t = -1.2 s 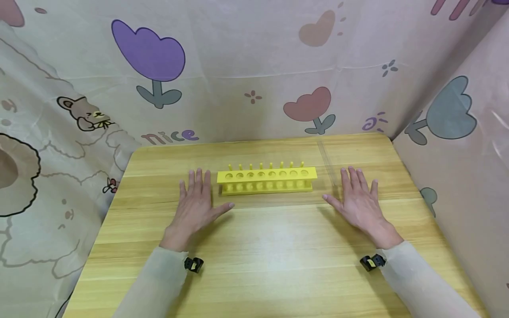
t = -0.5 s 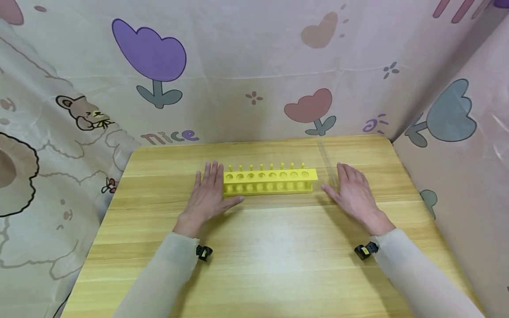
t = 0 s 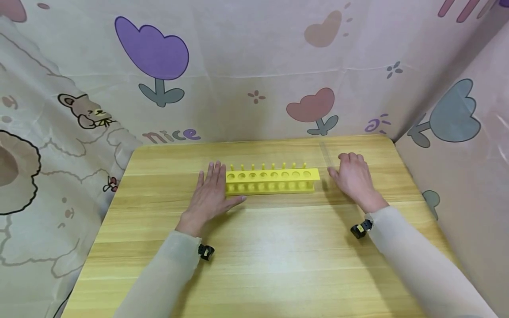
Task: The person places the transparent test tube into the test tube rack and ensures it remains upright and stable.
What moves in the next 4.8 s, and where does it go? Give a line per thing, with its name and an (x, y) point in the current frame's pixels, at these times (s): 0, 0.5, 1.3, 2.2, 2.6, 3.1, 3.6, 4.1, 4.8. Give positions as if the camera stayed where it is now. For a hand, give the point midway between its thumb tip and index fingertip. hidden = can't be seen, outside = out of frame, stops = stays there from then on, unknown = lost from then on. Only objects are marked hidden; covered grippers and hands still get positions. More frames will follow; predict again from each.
transparent test tube: (328, 164) (328, 162) (328, 159) (330, 152) (332, 145) (331, 145) (327, 142) (303, 143) (282, 152)
right hand: (334, 164) (330, 157) (326, 161) (325, 156) (329, 143) (326, 148) (320, 144) (293, 148) (276, 157)

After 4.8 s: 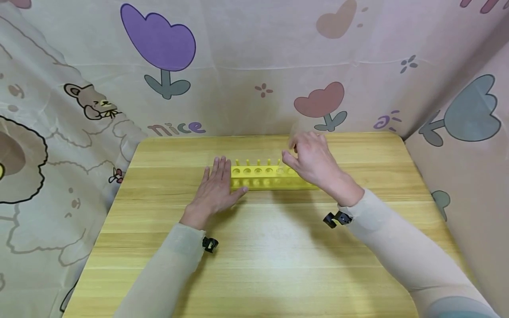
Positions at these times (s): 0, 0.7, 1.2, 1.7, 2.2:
transparent test tube: (289, 148) (284, 158) (281, 165) stops
right hand: (283, 153) (279, 160) (278, 166) stops

